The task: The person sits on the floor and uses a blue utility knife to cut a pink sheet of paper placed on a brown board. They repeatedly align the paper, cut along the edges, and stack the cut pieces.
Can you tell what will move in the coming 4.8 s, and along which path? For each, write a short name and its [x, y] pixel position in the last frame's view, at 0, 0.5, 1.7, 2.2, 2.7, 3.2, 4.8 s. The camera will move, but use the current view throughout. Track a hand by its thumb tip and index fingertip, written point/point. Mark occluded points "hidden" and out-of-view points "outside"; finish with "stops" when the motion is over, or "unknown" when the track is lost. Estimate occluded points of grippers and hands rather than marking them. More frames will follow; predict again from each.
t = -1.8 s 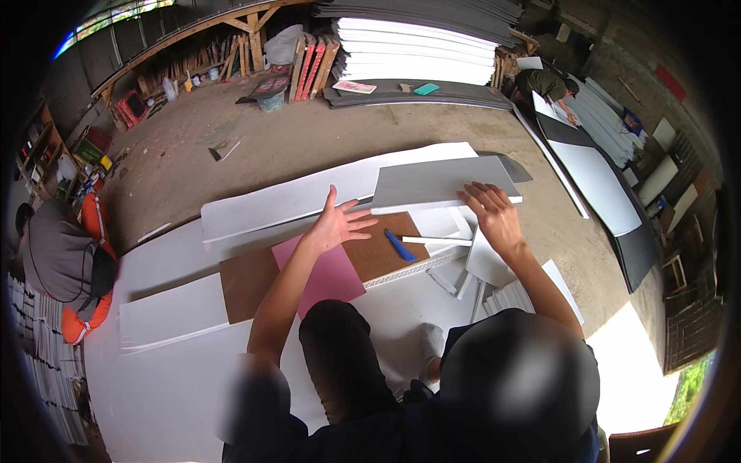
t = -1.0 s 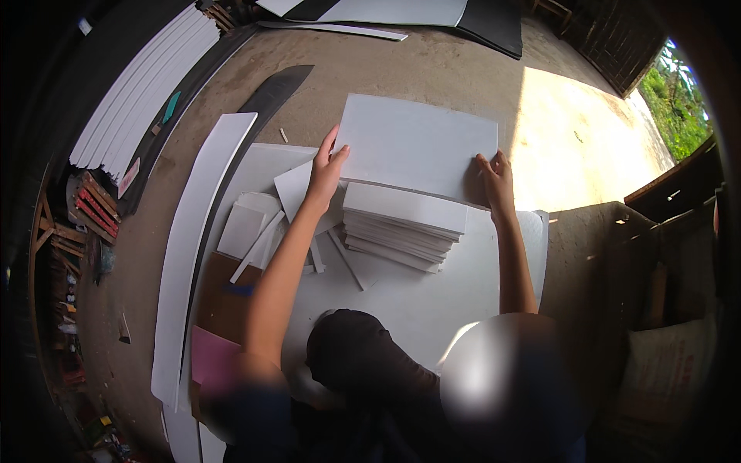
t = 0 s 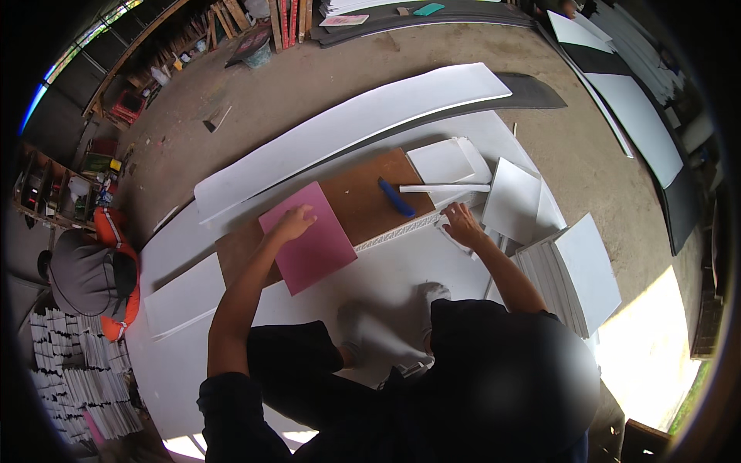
pink sheet: [308, 238] [308, 238] [368, 188] [466, 196] stops
blue utility knife: [396, 198] [395, 202] [523, 210] [514, 235] hidden hidden [518, 230]
long white foam sheet: [347, 125] [347, 125] [347, 125] [347, 125] [347, 125] [318, 155] [415, 147]
thin white foam offcut: [445, 188] [434, 190] [509, 215] stops
left hand: [320, 217]/[313, 206] [387, 201]/[383, 191] [330, 186]/[327, 187] [417, 200]/[401, 183] [263, 186]/[262, 190] [258, 190]/[259, 195] [366, 229]/[349, 211]
right hand: [447, 228]/[445, 214] [458, 207]/[460, 197] [512, 217]/[521, 215] [518, 221]/[530, 211] [371, 142]/[371, 145] [352, 149]/[355, 155] [508, 256]/[508, 248]

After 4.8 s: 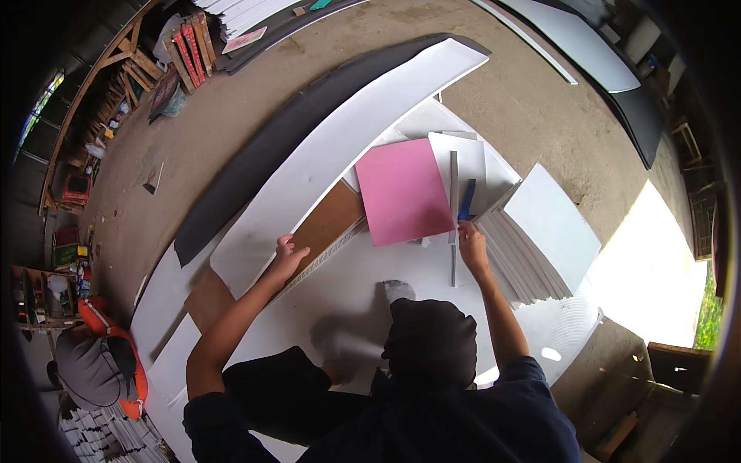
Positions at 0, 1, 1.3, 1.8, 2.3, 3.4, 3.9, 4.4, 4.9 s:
pink sheet: [404, 191] [378, 194] [241, 221] [284, 170] [274, 255] [249, 286] stops
blue utility knife: [467, 200] [475, 143] [309, 137] [328, 160] [319, 240] [258, 244] [264, 236] stops
long white foam sheet: [332, 150] [308, 174] [308, 174] [302, 197] [269, 221] [246, 249] stops
left hand: [308, 249]/[289, 235] [321, 200]/[325, 204] [184, 247]/[187, 237] [244, 280]/[236, 279] [234, 316]/[223, 312] stops
right hand: [464, 231]/[462, 222] [457, 129]/[459, 131] [282, 127]/[292, 128] [313, 143]/[314, 146] [304, 228]/[315, 229] [266, 264]/[269, 234] [273, 253]/[272, 224] [268, 258]/[271, 225] [267, 259]/[273, 225]

